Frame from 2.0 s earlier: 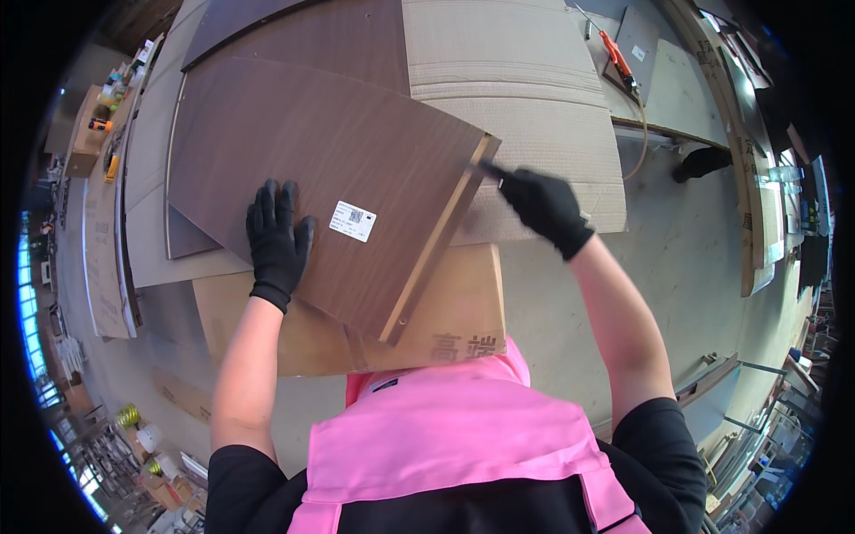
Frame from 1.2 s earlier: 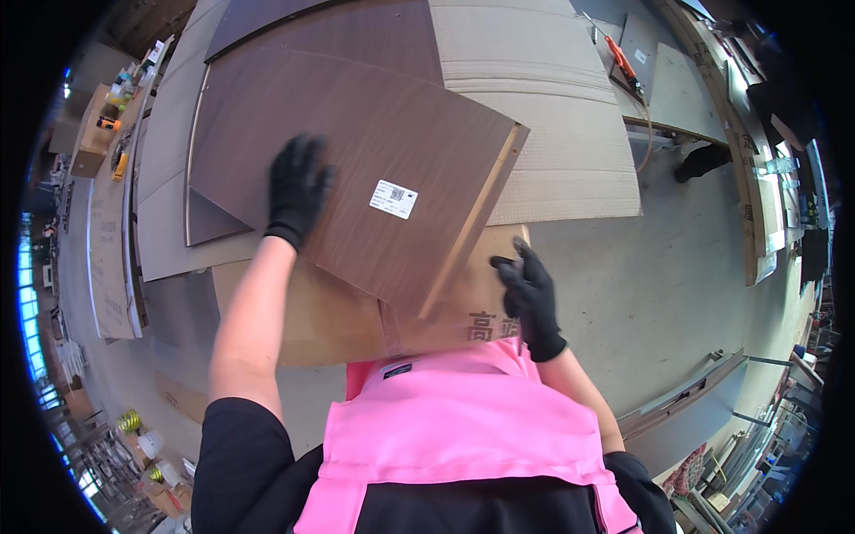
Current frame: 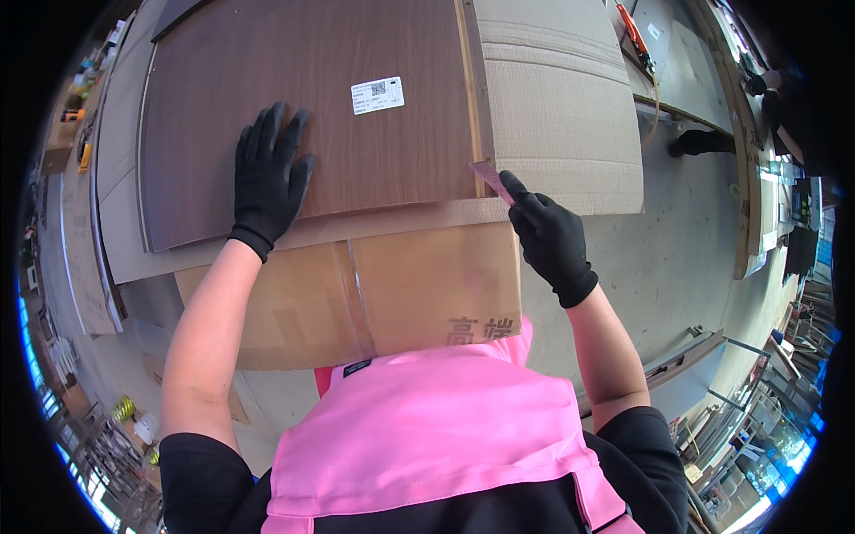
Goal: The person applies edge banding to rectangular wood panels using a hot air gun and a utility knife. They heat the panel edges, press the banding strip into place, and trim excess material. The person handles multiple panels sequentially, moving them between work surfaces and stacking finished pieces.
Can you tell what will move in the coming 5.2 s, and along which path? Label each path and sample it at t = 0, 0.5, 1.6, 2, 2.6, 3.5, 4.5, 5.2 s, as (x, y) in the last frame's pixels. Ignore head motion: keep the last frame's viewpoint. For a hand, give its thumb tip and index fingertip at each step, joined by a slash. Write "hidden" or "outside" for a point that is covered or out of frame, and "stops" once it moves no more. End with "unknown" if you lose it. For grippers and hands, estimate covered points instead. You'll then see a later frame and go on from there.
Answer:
brown wood panel with white label: (315, 103) (312, 101) (314, 101) (323, 101) (334, 104) (324, 101) (330, 112) (351, 101)
long metal utility blade: (502, 191) (459, 196) (421, 199) (405, 200) (377, 202) (374, 194) (290, 242) (274, 259)
left hand: (305, 155)/(303, 113) (304, 152)/(304, 111) (183, 185)/(158, 171) (204, 196)/(168, 180) (221, 203)/(179, 188) (208, 209)/(187, 174) (230, 232)/(208, 192) (220, 184)/(193, 138)
right hand: (517, 215)/(507, 177) (479, 220)/(472, 182) (434, 216)/(422, 181) (418, 216)/(401, 177) (415, 215)/(397, 186) (366, 213)/(353, 182) (310, 259)/(286, 233) (299, 273)/(273, 250)

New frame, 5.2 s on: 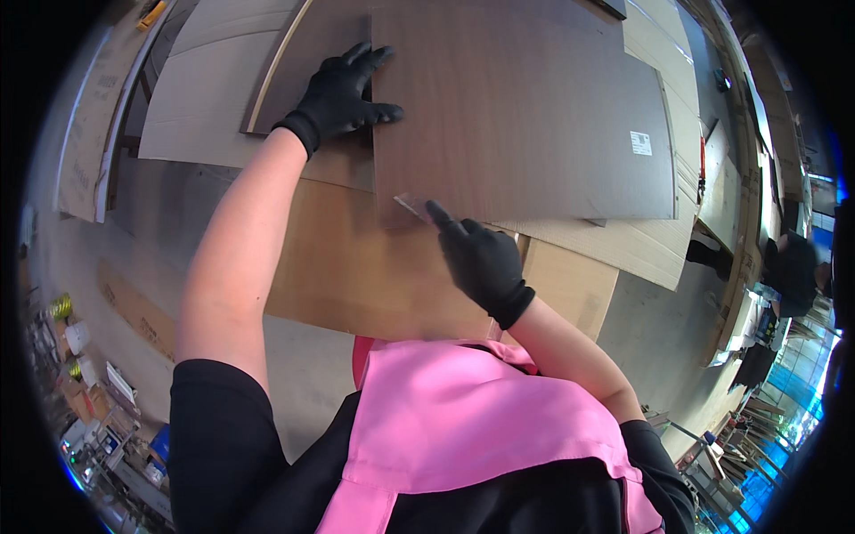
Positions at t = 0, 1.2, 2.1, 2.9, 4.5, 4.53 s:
brown wood panel with white label: (530, 119) (531, 121) (531, 121) (537, 120) (417, 196) (411, 202)
long metal utility blade: (429, 219) (583, 282) (605, 297) (591, 249) (528, 282) (527, 279)
left hand: (393, 112)/(386, 49) (413, 247)/(409, 232) (317, 203)/(314, 201) (448, 200)/(450, 182) (276, 339)/(286, 332) (277, 340)/(289, 335)
right hand: (451, 244)/(437, 210) (592, 276)/(593, 244) (615, 286)/(613, 262) (598, 241)/(587, 229) (521, 270)/(506, 258) (520, 267)/(505, 256)

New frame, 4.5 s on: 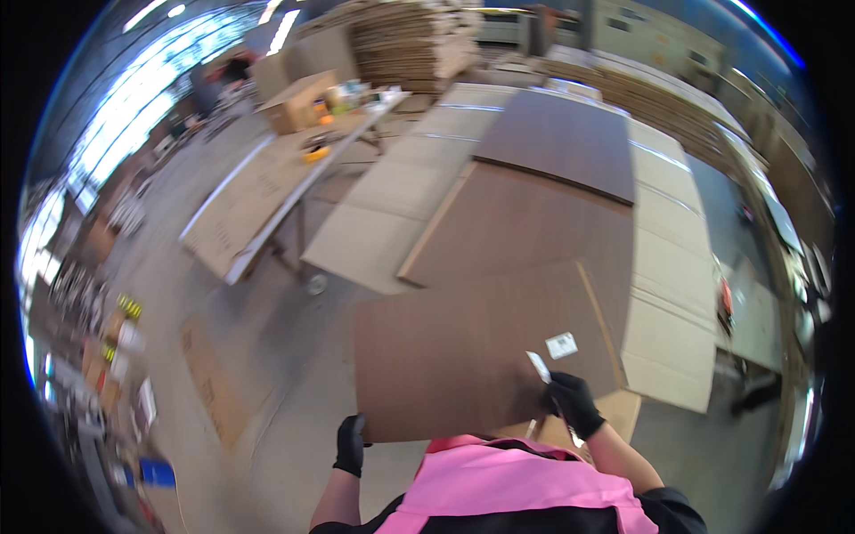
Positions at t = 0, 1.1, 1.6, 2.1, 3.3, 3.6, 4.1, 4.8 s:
brown wood panel with white label: (484, 354) (517, 313) (509, 300) (508, 300) (458, 297) stops
long metal utility blade: (553, 394) (587, 389) (585, 387) (589, 385) (538, 380) (529, 399) (525, 403) (522, 397)
left hand: (359, 415)/(367, 419) (406, 375)/(405, 367) (390, 365)/(385, 353) (387, 372)/(392, 365) (473, 392)/(488, 403) stops
right hand: (547, 383)/(539, 378) (588, 378)/(582, 370) (585, 374)/(581, 365) (588, 375)/(583, 366) (545, 388)/(535, 369) (546, 405)/(523, 388) (543, 409)/(520, 391) (539, 406)/(518, 389)

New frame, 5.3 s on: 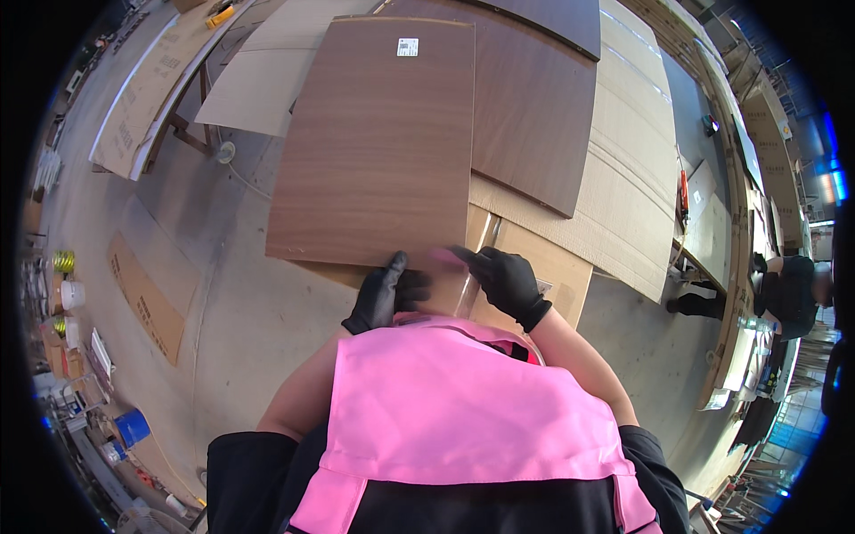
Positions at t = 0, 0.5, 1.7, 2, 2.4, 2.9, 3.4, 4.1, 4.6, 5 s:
long metal utility blade: (461, 262) (461, 259) (488, 224) (467, 187) (463, 202) (468, 249) (466, 239) (470, 186) (481, 256) (526, 258)
left hand: (401, 251)/(420, 270) (403, 252)/(419, 269) (401, 254)/(418, 276) (399, 256)/(416, 277) (400, 257)/(415, 279) (400, 256)/(417, 277) (402, 257)/(418, 281) (402, 257)/(418, 280) (391, 262)/(408, 281) (266, 237)/(258, 231)
right hand: (482, 277)/(456, 248) (478, 273)/(457, 248) (503, 247)/(490, 224) (481, 201)/(466, 177) (479, 214)/(463, 193) (487, 252)/(463, 225) (484, 232)/(459, 212) (480, 188)/(466, 166) (500, 263)/(486, 246) (533, 272)/(528, 248)

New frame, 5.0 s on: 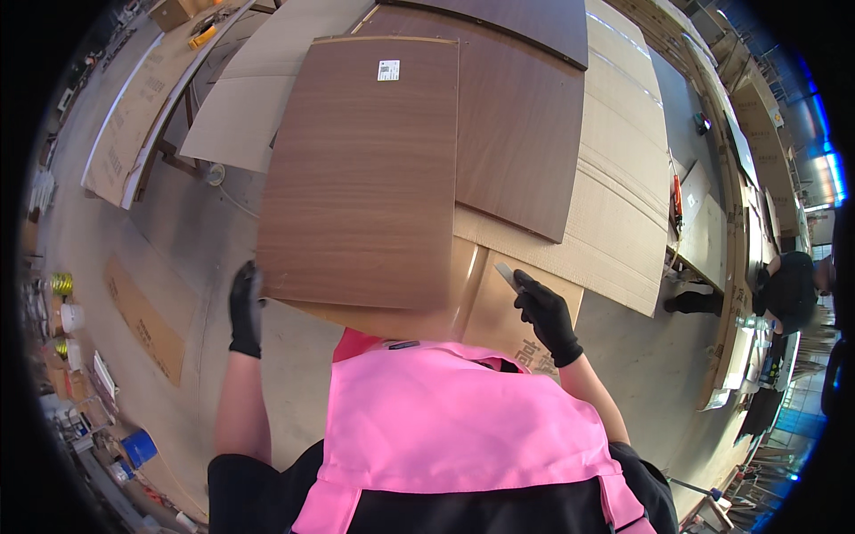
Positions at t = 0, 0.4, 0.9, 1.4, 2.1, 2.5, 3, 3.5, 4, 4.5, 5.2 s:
brown wood panel with white label: (363, 168) (415, 167) (418, 165) (437, 159) (442, 157) (454, 154) (453, 152) (445, 139) stops
long metal utility blade: (516, 284) (538, 264) (526, 257) (462, 281) (438, 305) (478, 275) (583, 278) (610, 315) (591, 226) (591, 142) (527, 178)
left hand: (256, 275)/(249, 267) (345, 277)/(328, 257) (366, 281)/(346, 259) (402, 279)/(407, 268) (364, 246)/(378, 242) (399, 256)/(409, 254) (378, 203)/(355, 172) (577, 293)/(593, 273) (444, 134)/(442, 105) (572, 178)/(565, 171) (529, 193)/(534, 196)
right hand: (523, 298)/(517, 273) (544, 281)/(538, 256) (530, 276)/(524, 243) (492, 293)/(477, 264) (464, 312)/(451, 292) (490, 260)/(478, 241) (601, 262)/(604, 245) (630, 304)/(626, 290) (594, 210)/(593, 208) (596, 136)/(587, 136) (657, 227)/(658, 227)

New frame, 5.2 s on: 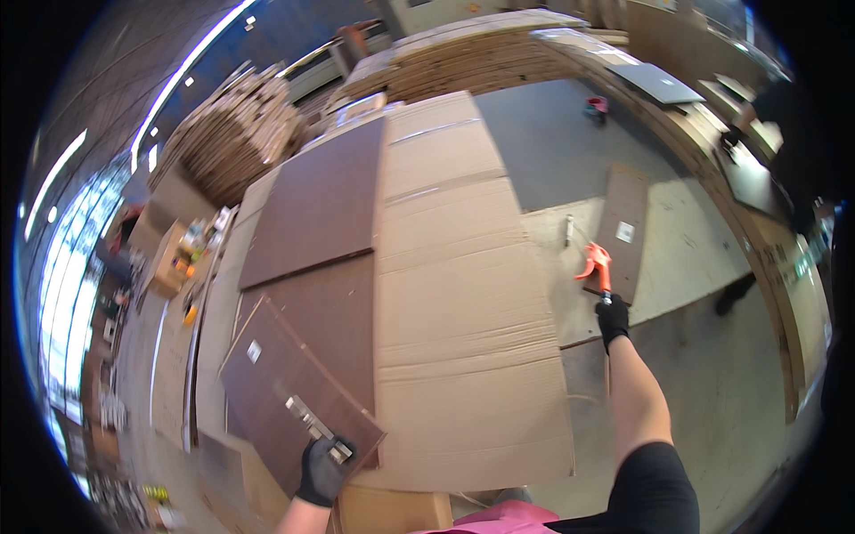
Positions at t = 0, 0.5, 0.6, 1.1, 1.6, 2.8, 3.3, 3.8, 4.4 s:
brown wood panel with white label: (290, 398) (290, 398) (290, 398) (290, 398) (290, 398) (305, 422) (294, 425) (301, 426) (286, 433)
long metal utility blade: (318, 429) (296, 413) (288, 430) (250, 446) (268, 480) (299, 475) (255, 470) (269, 464) (258, 474)
orange air gun with hose: (598, 267) (424, 438) (378, 470) (316, 495) (301, 345) (228, 402) (446, 503) (448, 462) (278, 436)
left hand: (327, 438)/(334, 438) (318, 440)/(331, 429) (303, 454)/(316, 442) (262, 469)/(272, 457) (278, 483)/(283, 478) (311, 484)/(317, 482) (265, 480)/(270, 468) (276, 472)/(285, 464) (272, 485)/(281, 480)
right hand: (602, 305)/(606, 301) (483, 489)/(472, 465) (436, 519)/(425, 498) (321, 511)/(326, 493) (297, 363)/(318, 356) (245, 429)/(253, 423) outside/(465, 531) (451, 497)/(461, 488) (285, 459)/(292, 446)

